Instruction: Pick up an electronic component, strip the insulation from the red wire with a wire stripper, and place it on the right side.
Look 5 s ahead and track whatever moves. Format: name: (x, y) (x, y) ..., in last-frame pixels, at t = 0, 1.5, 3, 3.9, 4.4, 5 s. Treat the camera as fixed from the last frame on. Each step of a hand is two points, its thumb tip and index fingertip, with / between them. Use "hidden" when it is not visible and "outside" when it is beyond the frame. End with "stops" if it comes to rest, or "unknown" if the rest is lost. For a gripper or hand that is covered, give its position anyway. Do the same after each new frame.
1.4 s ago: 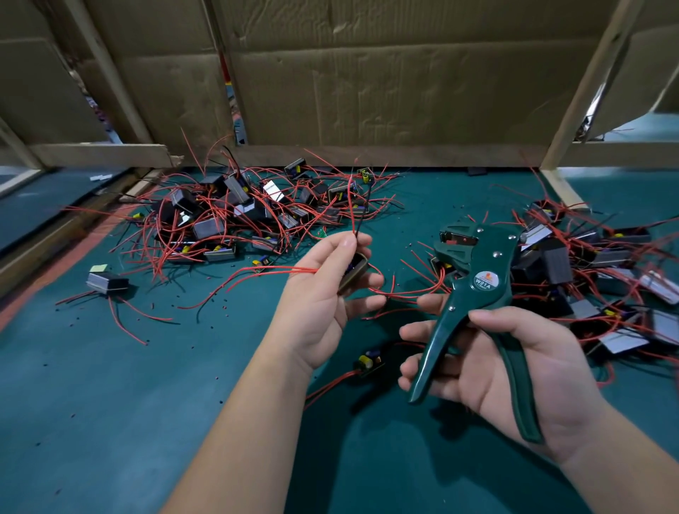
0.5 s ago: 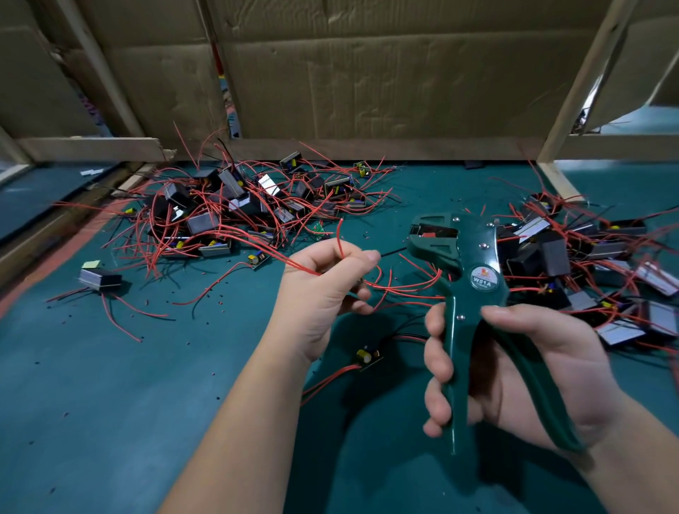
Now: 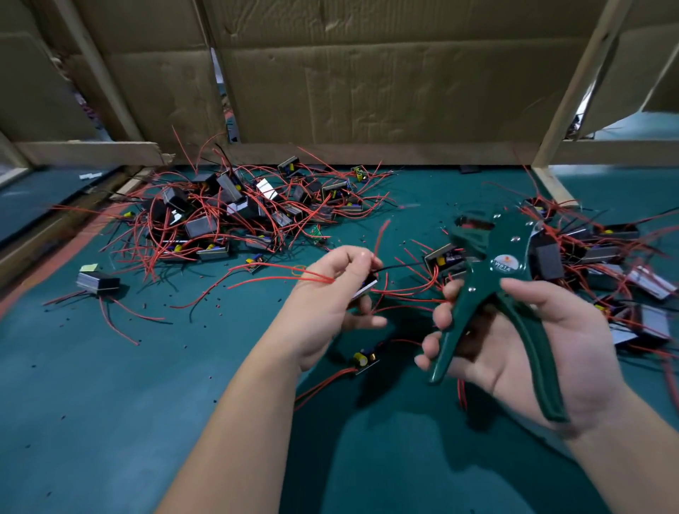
green wire stripper: (501, 276) (454, 300) (537, 263) (515, 272) (514, 273) (507, 276)
small module with red and black wires: hidden hidden hidden (261, 248) (270, 199) (353, 244)
left hand: (370, 249)/(386, 269) (392, 252)/(398, 261) (270, 259)/(253, 223) (264, 261)/(254, 234) (270, 196)/(269, 203) (354, 227)/(367, 227)
right hand: (500, 291)/(447, 297) (450, 328)/(376, 310) (519, 317)/(455, 236) (499, 327)/(436, 250) (486, 321)/(435, 252) (503, 324)/(421, 259)

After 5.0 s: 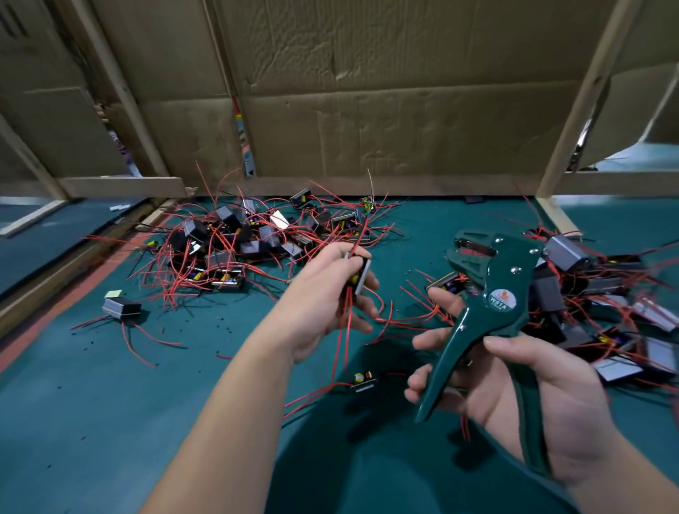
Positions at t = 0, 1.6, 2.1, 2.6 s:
green wire stripper: (498, 309) (485, 326) hidden hidden
small module with red and black wires: (358, 274) (361, 315) hidden hidden
left hand: (358, 258)/(370, 259) (355, 276)/(373, 280) unknown
right hand: (492, 356)/(420, 291) (432, 369)/(417, 348) unknown

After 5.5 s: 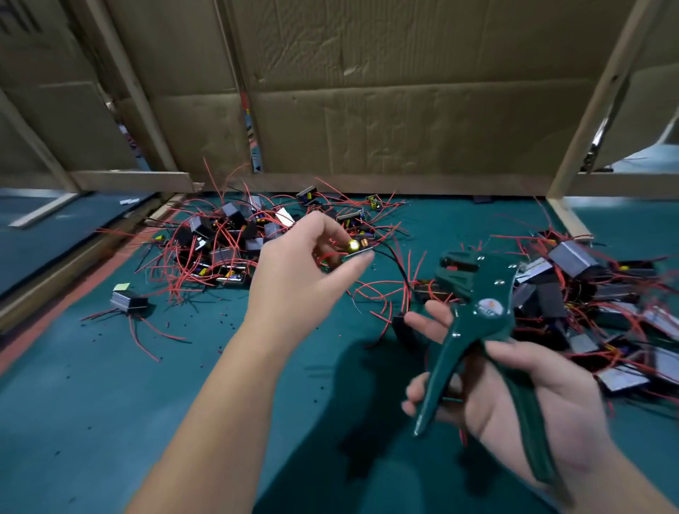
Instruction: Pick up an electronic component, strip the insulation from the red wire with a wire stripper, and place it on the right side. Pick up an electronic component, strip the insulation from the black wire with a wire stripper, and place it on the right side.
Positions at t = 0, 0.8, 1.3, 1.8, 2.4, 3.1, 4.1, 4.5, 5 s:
green wire stripper: hidden (488, 321) (548, 312) (548, 298) (458, 325) (463, 325) (459, 334) (462, 337) (461, 342)
green circuit board with wires: hidden (281, 228) (145, 380) stops
tangled bunch of wired modules: (345, 219) (345, 219) (345, 219) (345, 219) (342, 217) (315, 243) (292, 303) stops
clump of gray wired modules: hidden hidden hidden hidden (211, 219) (211, 219) (237, 234) (250, 214) hidden

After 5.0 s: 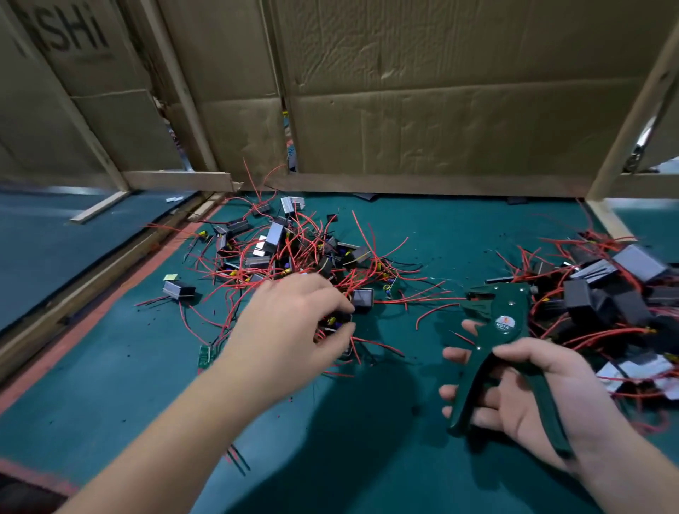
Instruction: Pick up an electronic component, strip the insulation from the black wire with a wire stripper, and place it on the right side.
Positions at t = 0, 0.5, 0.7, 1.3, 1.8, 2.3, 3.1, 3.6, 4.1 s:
green wire stripper: (502, 334) (500, 336) (497, 336) (499, 335) (499, 336) (498, 335) (508, 320) (511, 321) (569, 300)
green circuit board with wires: (207, 356) (207, 356) (205, 343) (201, 312) (244, 270) (282, 232) stops
gray module with red and black wires: hidden hidden hidden hidden hidden hidden (416, 276) (426, 308) (508, 272)
left hand: (349, 330)/(351, 313) (372, 345)/(374, 322) (296, 339)/(317, 310) (208, 324)/(210, 300) (261, 232)/(273, 226) (386, 281)/(350, 281) (393, 243)/(390, 255) (432, 279)/(425, 282) (421, 380)/(448, 293)
right hand: (496, 358)/(446, 331) (494, 358)/(449, 332) (487, 357)/(443, 330) (492, 358)/(451, 323) (491, 355)/(446, 326) (489, 354)/(444, 325) (511, 355)/(448, 304) (507, 339)/(429, 314) (564, 338)/(487, 287)

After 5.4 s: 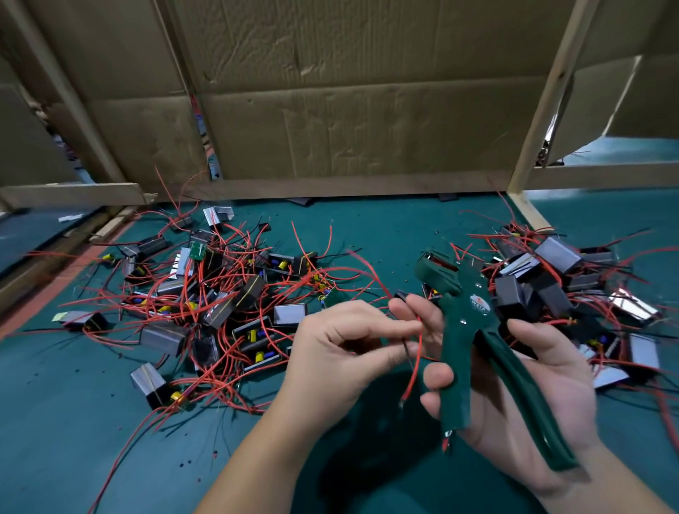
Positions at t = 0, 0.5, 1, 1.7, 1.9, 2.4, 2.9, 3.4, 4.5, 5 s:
green wire stripper: (474, 315) (460, 318) (435, 337) (427, 353) (427, 353) (425, 358) (443, 339) (425, 351) (437, 338) (511, 301)
gray module with red and black wires: (405, 313) (384, 337) hidden hidden hidden hidden (321, 332) hidden (391, 311) (459, 286)
left hand: (421, 348)/(418, 316) (393, 302)/(395, 302) (341, 285)/(354, 302) (350, 301)/(347, 320) (336, 304)/(336, 323) (334, 304)/(339, 318) (314, 277)/(345, 305) (342, 281)/(347, 304) (263, 254)/(343, 238) (297, 332)/(318, 301)
right hand: (464, 311)/(386, 305) (455, 310)/(374, 310) (459, 369)/(380, 354) (424, 395)/(384, 387) (429, 385)/(382, 394) (424, 395)/(382, 392) (425, 360)/(406, 378) (391, 378)/(432, 447) (404, 403)/(386, 342) (465, 342)/(452, 294)

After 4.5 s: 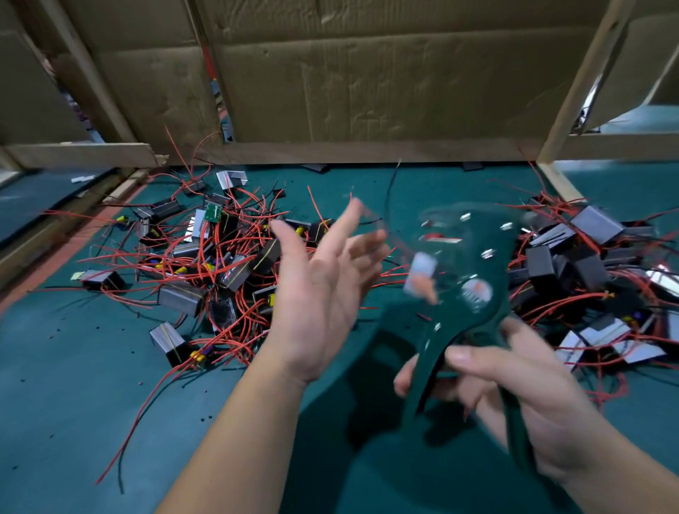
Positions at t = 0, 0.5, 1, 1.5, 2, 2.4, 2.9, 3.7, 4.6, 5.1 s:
green wire stripper: (472, 303) (555, 267) (531, 275) (485, 291) (461, 309) (500, 284) (515, 275) (470, 307) (469, 320) (482, 308)
gray module with red and black wires: (422, 274) (496, 251) (470, 272) hidden hidden hidden hidden hidden hidden hidden
black module with red and black wires: hidden hidden hidden hidden hidden (357, 329) (374, 266) (349, 305) (343, 305) (354, 299)
left hand: (287, 210)/(369, 199) (316, 297)/(338, 267) (359, 305)/(368, 295) (373, 255)/(393, 270) (392, 283)/(380, 281) (387, 392)/(374, 307) (378, 253)/(373, 237) (375, 271)/(371, 296) (368, 275)/(360, 300) (346, 226)/(378, 273)
right hand: (436, 367)/(414, 308) (499, 309)/(486, 260) (499, 317)/(456, 255) (477, 347)/(415, 278) (470, 357)/(386, 322) (508, 323)/(422, 284) (529, 313)/(437, 270) (467, 317)/(401, 338) (465, 348)/(419, 356) (473, 326)/(464, 356)

